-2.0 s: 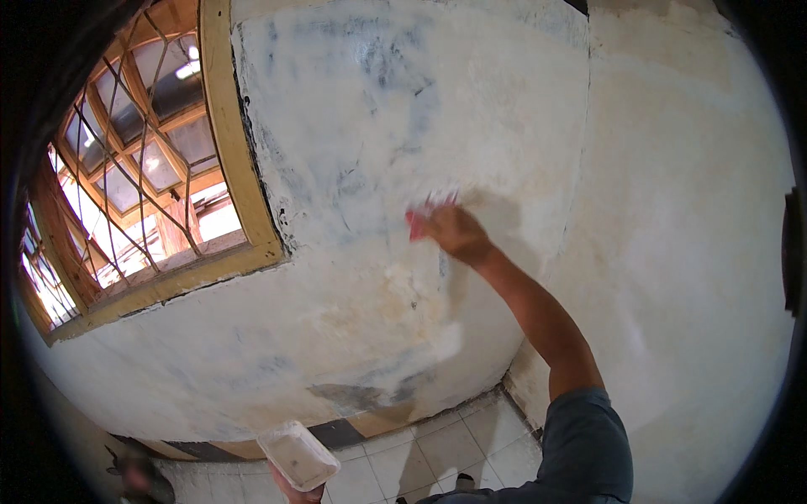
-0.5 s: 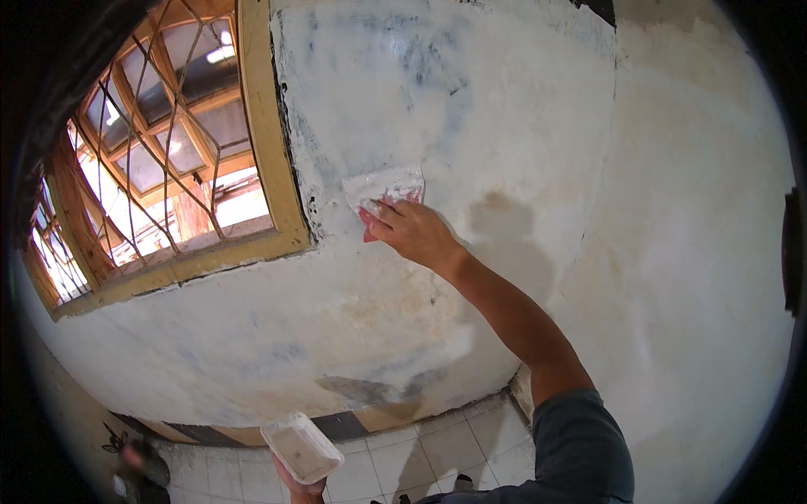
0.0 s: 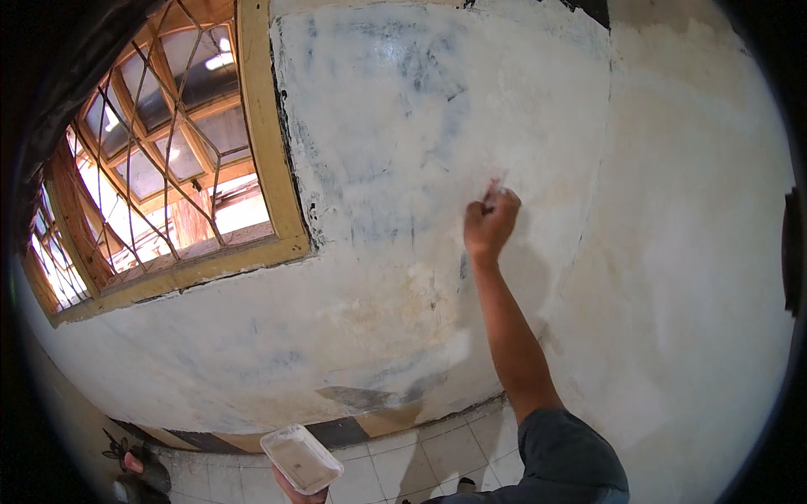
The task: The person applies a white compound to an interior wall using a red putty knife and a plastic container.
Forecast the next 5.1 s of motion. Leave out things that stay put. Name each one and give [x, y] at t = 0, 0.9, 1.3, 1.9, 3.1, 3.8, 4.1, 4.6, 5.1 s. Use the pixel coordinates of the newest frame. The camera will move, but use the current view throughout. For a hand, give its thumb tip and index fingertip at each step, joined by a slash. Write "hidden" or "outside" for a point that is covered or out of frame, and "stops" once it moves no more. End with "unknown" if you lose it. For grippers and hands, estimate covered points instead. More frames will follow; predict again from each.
red putty knife: [493, 193] [389, 299] [348, 257] [407, 300] [412, 236] [421, 313] [405, 234] [441, 255] [423, 260]
rectangular plastic container: [301, 459] [305, 461] [309, 456] stops
left hand: [271, 460]/[289, 441] [275, 460]/[291, 442] [279, 454]/[297, 437] [280, 452]/[298, 435] [283, 454]/[300, 436] [285, 452]/[305, 434] [285, 449]/[304, 433] [278, 453]/[297, 435] [285, 450]/[303, 434]
right hand: [477, 202]/[488, 187] [389, 329]/[383, 316] [345, 277]/[344, 273] [412, 321]/[406, 311] [404, 247]/[407, 232] [420, 333]/[412, 330] [395, 237]/[401, 234] [432, 280]/[429, 270] [416, 265]/[417, 256]

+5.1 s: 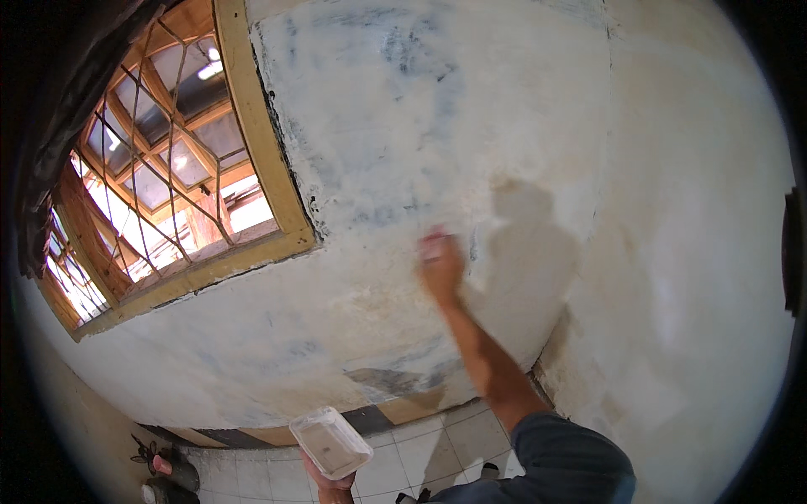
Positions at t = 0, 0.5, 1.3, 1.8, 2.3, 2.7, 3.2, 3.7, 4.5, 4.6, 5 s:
red putty knife: [432, 244] [461, 223] [502, 279] [351, 327] [387, 317] [420, 339] [385, 391] [388, 394] [387, 389] stops
rectangular plastic container: [330, 442] [326, 446] [335, 441] [326, 442] [334, 441] [342, 434] [354, 409] [359, 409] stops
left hand: [304, 440]/[321, 424] [297, 444]/[315, 426] [306, 438]/[325, 420] [299, 441]/[316, 425] [305, 439]/[323, 423] [310, 430]/[329, 413] [318, 400]/[340, 381] [321, 399]/[349, 382] [324, 394]/[353, 377] stops
right hand: [425, 250]/[425, 241] [438, 237]/[442, 229] [499, 288]/[496, 279] [346, 354]/[341, 342] [382, 338]/[382, 336] [417, 356]/[416, 354] [394, 384]/[391, 377] [395, 382]/[391, 379] [396, 374]/[389, 371] stops

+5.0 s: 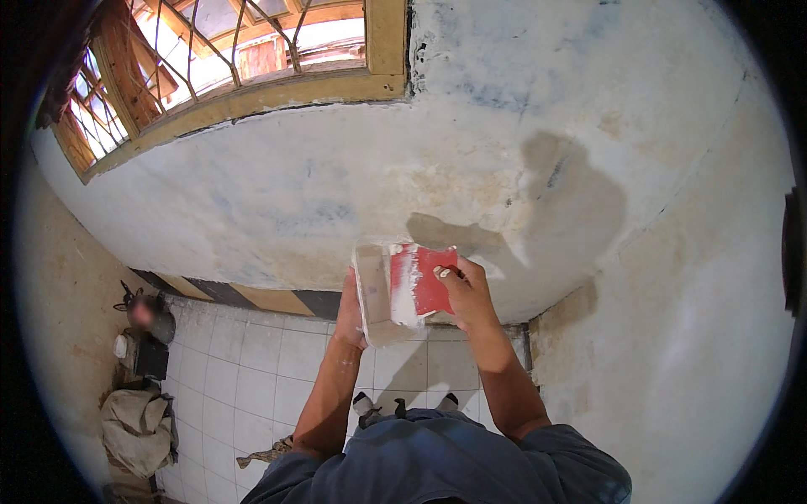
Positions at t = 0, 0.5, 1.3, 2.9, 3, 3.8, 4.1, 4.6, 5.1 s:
red putty knife: [421, 282] [424, 284] [421, 288] [546, 153] [586, 109] [697, 7] outside outside hidden
rectangular plastic container: [383, 295] [387, 294] [386, 294] [387, 303] [384, 304] [378, 296] [369, 304] [378, 301] hidden
left hand: [352, 267]/[384, 257] [357, 265]/[390, 259] [361, 264]/[393, 260] [358, 283]/[387, 276] [356, 283]/[385, 275] [347, 279]/[375, 268] [351, 289]/[370, 278] [361, 290]/[378, 277] unknown
right hand: [434, 270]/[428, 264] [441, 270]/[435, 266] [436, 275]/[430, 270] [575, 148]/[571, 148] [597, 121]/[594, 124] [701, 22]/[701, 17] outside [651, 8]/outside unknown

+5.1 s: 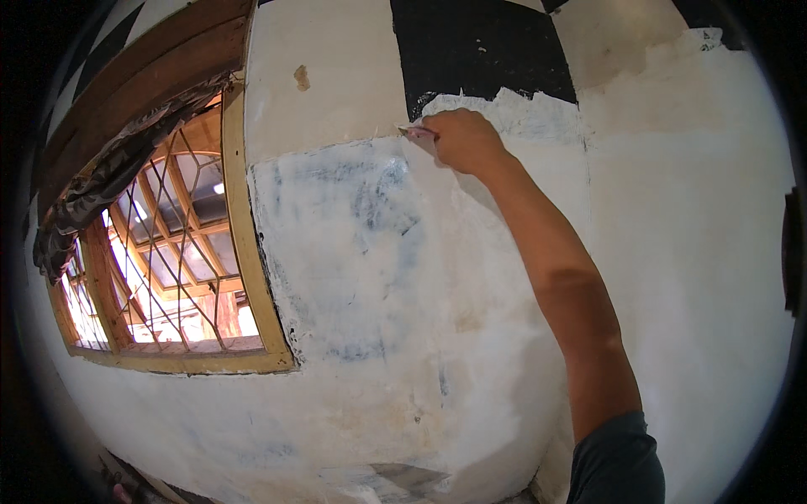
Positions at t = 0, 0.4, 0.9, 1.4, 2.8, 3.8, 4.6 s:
red putty knife: [419, 132] [415, 155] [408, 134] [416, 176] [474, 126] [499, 187] [437, 287]
right hand: [431, 136]/[432, 134] [435, 175]/[427, 165] [426, 142]/[425, 139] [434, 196]/[422, 187] [477, 147]/[472, 131] [496, 210]/[492, 190] [450, 305]/[446, 296]

